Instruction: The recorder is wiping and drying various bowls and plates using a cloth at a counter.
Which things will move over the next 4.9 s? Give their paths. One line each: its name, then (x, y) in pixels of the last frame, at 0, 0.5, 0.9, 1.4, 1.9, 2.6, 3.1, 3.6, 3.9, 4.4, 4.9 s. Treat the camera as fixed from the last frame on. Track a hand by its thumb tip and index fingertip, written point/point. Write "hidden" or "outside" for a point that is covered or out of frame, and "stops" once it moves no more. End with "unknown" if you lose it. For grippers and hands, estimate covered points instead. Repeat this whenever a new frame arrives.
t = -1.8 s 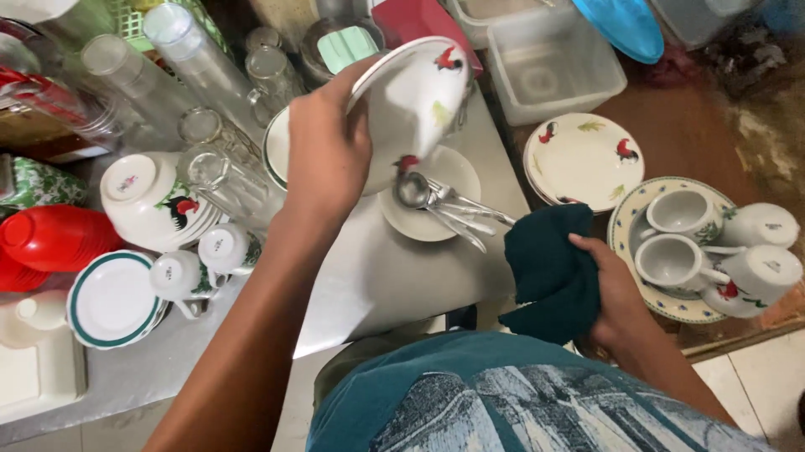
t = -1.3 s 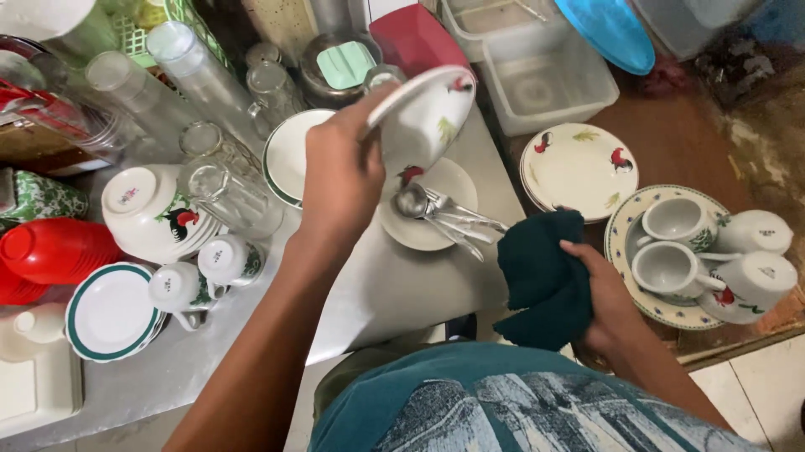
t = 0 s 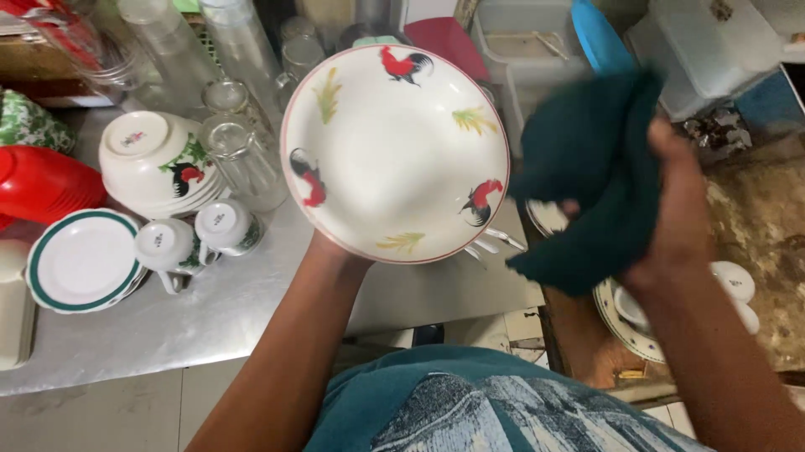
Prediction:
white bowl with rooster pattern: (395, 153) (283, 172) (232, 189) (232, 198) (207, 183) (188, 191) (159, 198) (160, 202) (169, 202) (229, 206) (216, 203)
dark teal cloth: (589, 176) (289, 144) (195, 155) (132, 190) (131, 213) (77, 210) (160, 201) (60, 225) (127, 233) (134, 179) outside
left hand: (364, 123)/(397, 90) (226, 150)/(283, 117) (174, 167)/(222, 134) (152, 177)/(203, 150) (150, 165)/(196, 147) (108, 167)/(171, 146) (88, 190)/(151, 151) (70, 155)/(147, 138) (69, 176)/(157, 143) (143, 167)/(187, 135) (133, 174)/(186, 154)
right hand: (655, 125)/(597, 106) (303, 235)/(263, 174) (219, 243)/(179, 175) (143, 235)/(134, 158) (125, 283)/(108, 225) (82, 293)/(47, 229) (218, 154)/(238, 131) (103, 210)/(49, 127) (147, 286)/(98, 238) (128, 242)/(89, 172) outside

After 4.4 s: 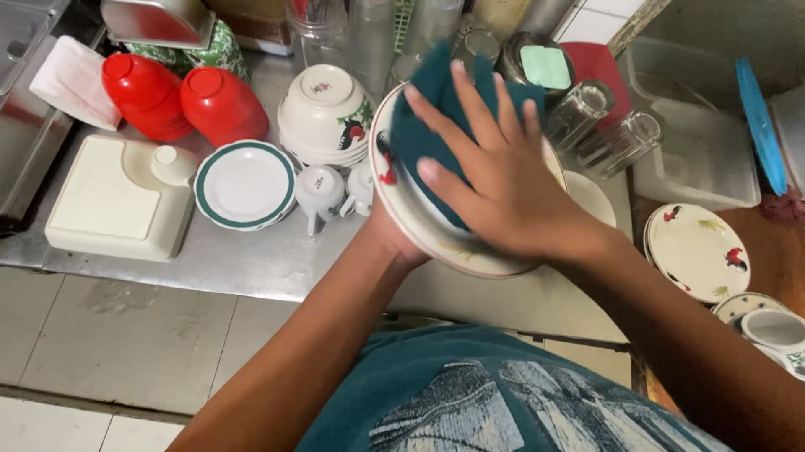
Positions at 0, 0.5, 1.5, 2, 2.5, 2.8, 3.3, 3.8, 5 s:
white bowl with rooster pattern: (465, 176) (449, 169) (452, 198) (455, 176) (418, 165) (434, 176) (436, 169) (464, 178) (445, 186)
dark teal cloth: (453, 132) (368, 181) (433, 129) (372, 145) (383, 187) (376, 178) (427, 161) (414, 131) (379, 175)
left hand: (397, 119)/(460, 101) (381, 123)/(444, 118) (396, 146)/(440, 127) (376, 142)/(428, 127) (378, 134)/(413, 130) (384, 125)/(430, 107) (386, 112)/(450, 106) (399, 129)/(441, 112) (383, 128)/(432, 115)
right hand: (425, 188)/(407, 115) (408, 213)/(377, 124) (414, 204)/(400, 127) (394, 200)/(370, 111) (395, 251)/(379, 139) (392, 214)/(374, 132) (428, 231)/(449, 94) (425, 170)/(423, 77) (405, 206)/(392, 105)

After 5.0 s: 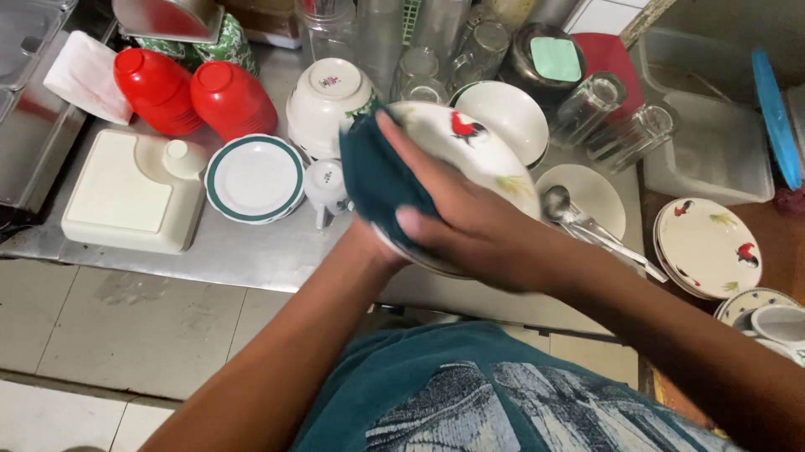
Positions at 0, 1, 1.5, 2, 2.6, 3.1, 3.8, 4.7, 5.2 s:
white bowl with rooster pattern: (450, 186) (449, 203) (444, 195) (451, 196) (466, 194) (463, 186) (485, 206) (457, 141) (458, 156)
dark teal cloth: (384, 176) (460, 199) (405, 203) (422, 195) (468, 139) (380, 183) (432, 129) (541, 156) (566, 176)
left hand: (388, 127)/(438, 114) (401, 132)/(466, 134) (422, 147)/(470, 145) (461, 215)/(477, 169) (431, 129)/(488, 130) (435, 175)/(439, 124) (416, 127)/(477, 125) (383, 110)/(450, 148) (369, 95)/(417, 100)
right hand: (410, 208)/(398, 104) (460, 262)/(438, 185) (423, 238)/(420, 155) (437, 231)/(430, 158) (453, 211)/(454, 125) (402, 235)/(379, 141) (438, 165)/(457, 72) (482, 228)/(503, 216) (544, 158)/(529, 185)

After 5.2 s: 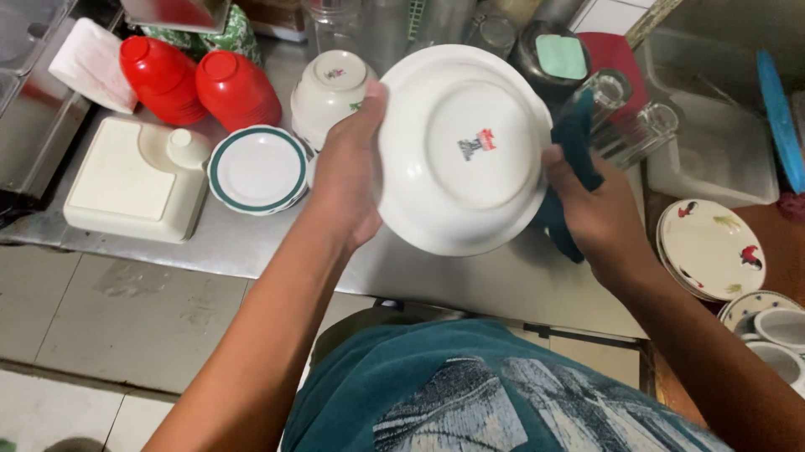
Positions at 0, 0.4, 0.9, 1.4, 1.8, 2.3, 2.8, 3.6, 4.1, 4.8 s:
white bowl with rooster pattern: (463, 148) (478, 189) (484, 196) (491, 194) (489, 189) (483, 202) (427, 137) (495, 149) (531, 151) (556, 164)
dark teal cloth: (571, 169) (486, 95) (496, 121) (535, 108) (541, 112) (528, 140) (519, 176) (545, 99) (572, 134) (607, 114)
left hand: (376, 83)/(423, 90) (454, 99)/(453, 149) (434, 86)/(453, 164) (446, 83)/(461, 174) (444, 81)/(460, 168) (450, 98)/(470, 169) (357, 72)/(399, 91) (451, 78)/(462, 122) (482, 80)/(499, 111) (519, 81)/(536, 113)
right hand: (550, 150)/(533, 179) (507, 123)/(499, 82) (478, 150)/(493, 101) (517, 114)/(518, 98) (519, 117)/(516, 106) (521, 133)/(522, 126) (512, 172)/(523, 158) (526, 151)/(547, 114) (568, 159)/(572, 122) (595, 142)/(585, 95)

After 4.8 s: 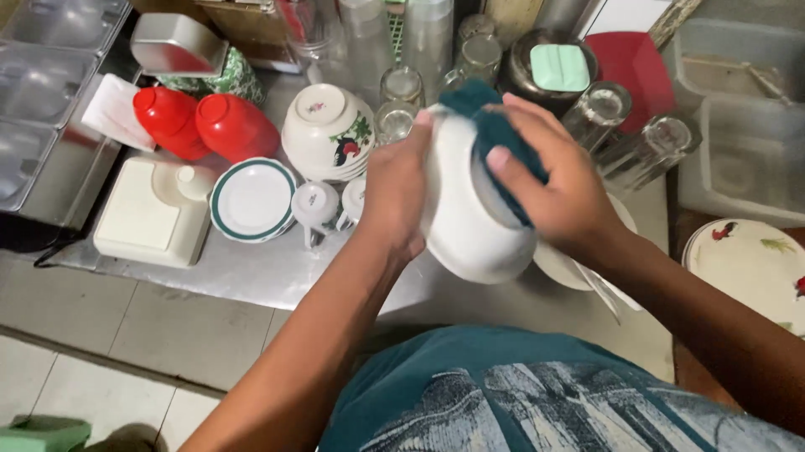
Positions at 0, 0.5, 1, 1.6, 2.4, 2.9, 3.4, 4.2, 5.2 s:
white bowl with rooster pattern: (475, 191) (464, 200) (445, 199) (446, 193) (452, 193) (446, 156) (465, 209) (456, 198) (431, 178)
dark teal cloth: (501, 144) (447, 149) (463, 165) (470, 146) (468, 129) (542, 170) (514, 135) (482, 140) (436, 137)
left hand: (425, 113)/(452, 141) (415, 131)/(437, 146) (396, 130)/(422, 162) (371, 100)/(427, 154) (403, 86)/(442, 143) (378, 124)/(408, 124) (429, 113)/(449, 144) (431, 121)/(448, 155) (374, 121)/(403, 134)
right hand: (487, 174)/(480, 125) (445, 221)/(431, 152) (459, 178)/(457, 133) (462, 139)/(452, 132) (445, 167)/(447, 130) (534, 123)/(501, 132) (496, 127)/(487, 112) (480, 129)/(463, 110) (435, 213)/(431, 112)

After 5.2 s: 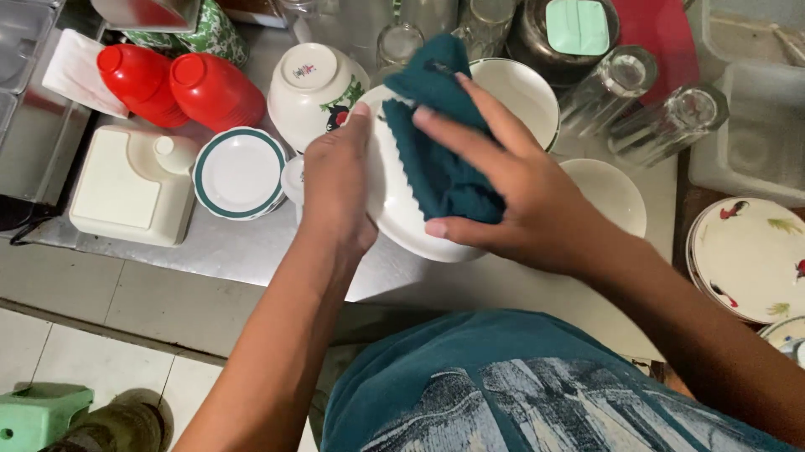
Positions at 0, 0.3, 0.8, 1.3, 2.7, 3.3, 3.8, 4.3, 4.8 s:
white bowl with rooster pattern: (434, 173) (464, 184) (461, 217) (440, 199) (438, 184) (444, 178) stops
dark teal cloth: (443, 138) (478, 79) (462, 125) (469, 122) (456, 112) (483, 116) (484, 117) (488, 115) (489, 151)
left hand: (368, 108)/(402, 122) (431, 106)/(436, 150) (426, 118)/(428, 197) (418, 99)/(400, 180) (428, 50)/(428, 137) (468, 84)/(442, 150) (456, 69)/(435, 154) (461, 66)/(434, 156) (468, 76)/(440, 154)
right hand: (440, 229)/(436, 107) (461, 101)/(469, 56) (440, 146)/(444, 109) (460, 118)/(456, 88) (455, 108)/(457, 68) (475, 102)/(477, 89) (454, 129)/(460, 102) (483, 108)/(491, 80) (487, 97)/(481, 86)

